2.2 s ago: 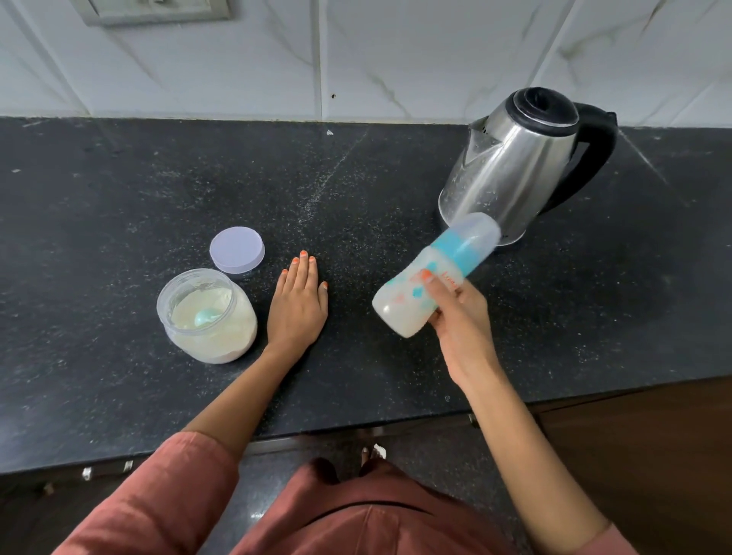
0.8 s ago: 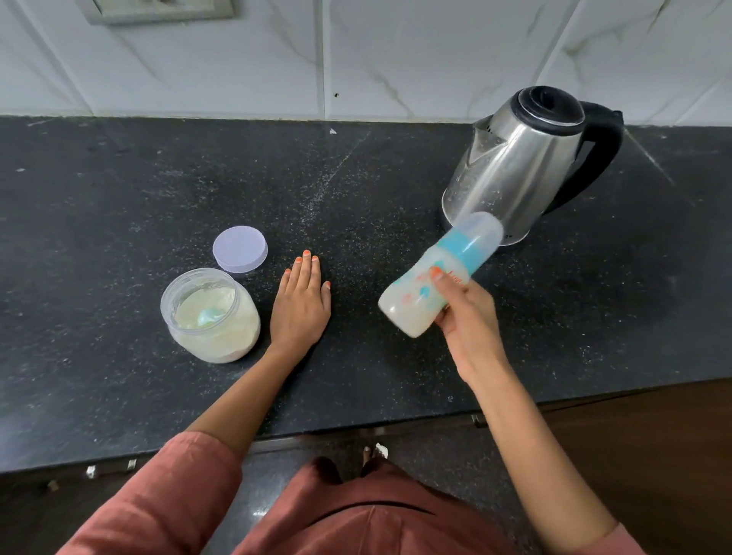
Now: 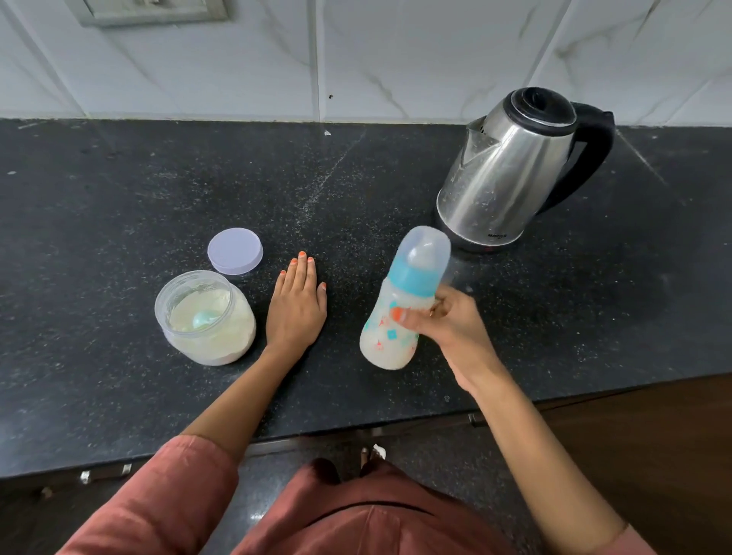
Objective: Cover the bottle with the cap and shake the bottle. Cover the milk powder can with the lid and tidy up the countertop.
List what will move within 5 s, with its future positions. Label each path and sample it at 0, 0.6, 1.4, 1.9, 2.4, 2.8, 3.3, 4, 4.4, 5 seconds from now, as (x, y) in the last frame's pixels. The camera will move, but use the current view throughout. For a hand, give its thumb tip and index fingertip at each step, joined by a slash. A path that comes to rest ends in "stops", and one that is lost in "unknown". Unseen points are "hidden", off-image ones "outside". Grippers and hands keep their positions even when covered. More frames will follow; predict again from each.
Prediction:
baby bottle with blue collar and clear cap: (405, 298) (440, 267) (438, 261) (387, 271) (378, 211) (365, 188) stops
left hand: (320, 283)/(307, 256) (320, 282)/(307, 255) (320, 283)/(306, 255) (321, 283)/(307, 255) (323, 281)/(307, 262) (321, 283)/(307, 266) (320, 284)/(306, 268) (324, 282)/(308, 261) (321, 281)/(308, 253) (254, 275)/(251, 234)
right hand: (393, 319)/(396, 289) (430, 267)/(431, 255) (423, 265)/(429, 251) (371, 294)/(383, 258) (370, 232)/(376, 203) (361, 208)/(365, 183) (360, 213)/(361, 185) (366, 224)/(375, 196) (363, 246)/(369, 229) (297, 246)/(297, 234)

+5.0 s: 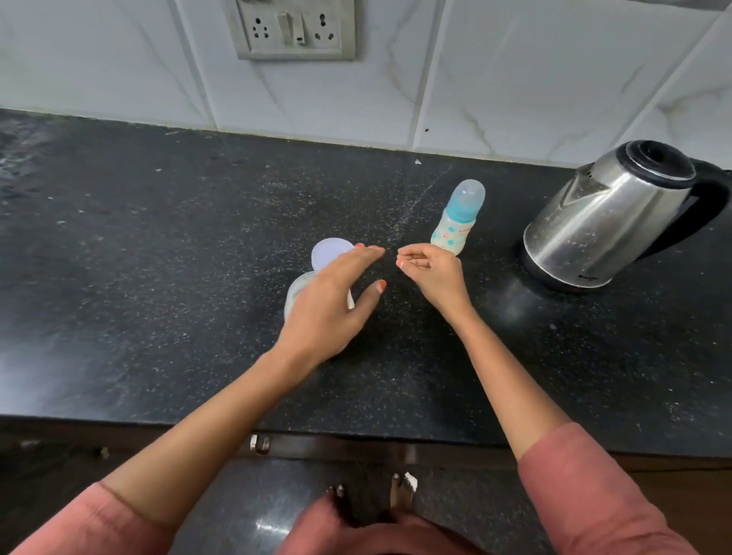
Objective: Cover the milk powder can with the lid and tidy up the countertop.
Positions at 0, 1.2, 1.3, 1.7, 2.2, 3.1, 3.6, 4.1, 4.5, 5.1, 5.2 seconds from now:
clear milk powder jar: (302, 295) (321, 314) (320, 312) (319, 322) stops
round lavender lid: (332, 254) (337, 240) (337, 239) (317, 291) (309, 300) stops
left hand: (381, 281)/(381, 245) (333, 336)/(316, 272) (332, 337)/(317, 272) (330, 339)/(312, 273) (330, 341)/(313, 279) stops
right hand: (399, 261)/(398, 250) (321, 252)/(324, 211) (322, 253)/(321, 208) (306, 319)/(291, 260) (300, 322)/(285, 263) (309, 327)/(295, 276) (314, 331)/(288, 278) (313, 334)/(289, 282) (325, 337)/(286, 273) (317, 338)/(295, 282) (312, 334)/(294, 277)

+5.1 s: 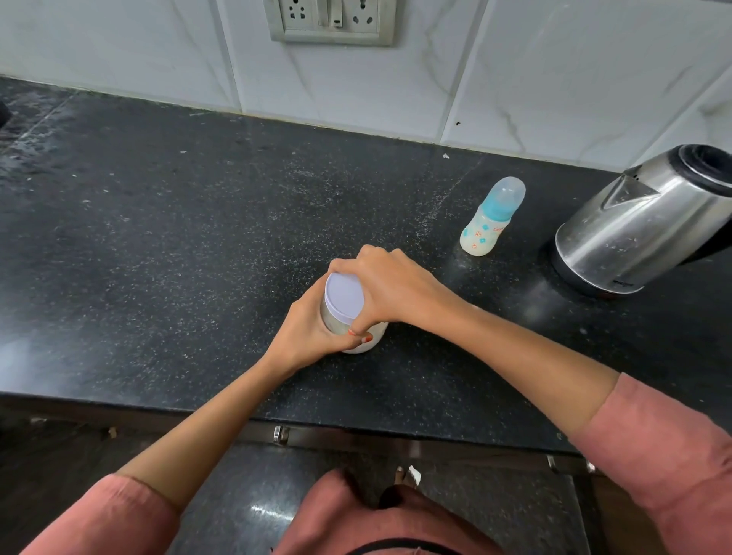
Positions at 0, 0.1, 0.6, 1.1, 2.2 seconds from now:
clear milk powder jar: (351, 320) (351, 321) (352, 320) (357, 316) (381, 210)
round lavender lid: (348, 295) (347, 295) (353, 293) (359, 291) (383, 187)
left hand: (372, 336)/(356, 277) (371, 337)/(357, 276) (369, 341)/(354, 268) (363, 353)/(352, 269) (383, 237)/(367, 184)
right hand: (355, 333)/(333, 275) (350, 329)/(331, 269) (351, 325)/(336, 275) (359, 350)/(380, 272) (382, 235)/(395, 190)

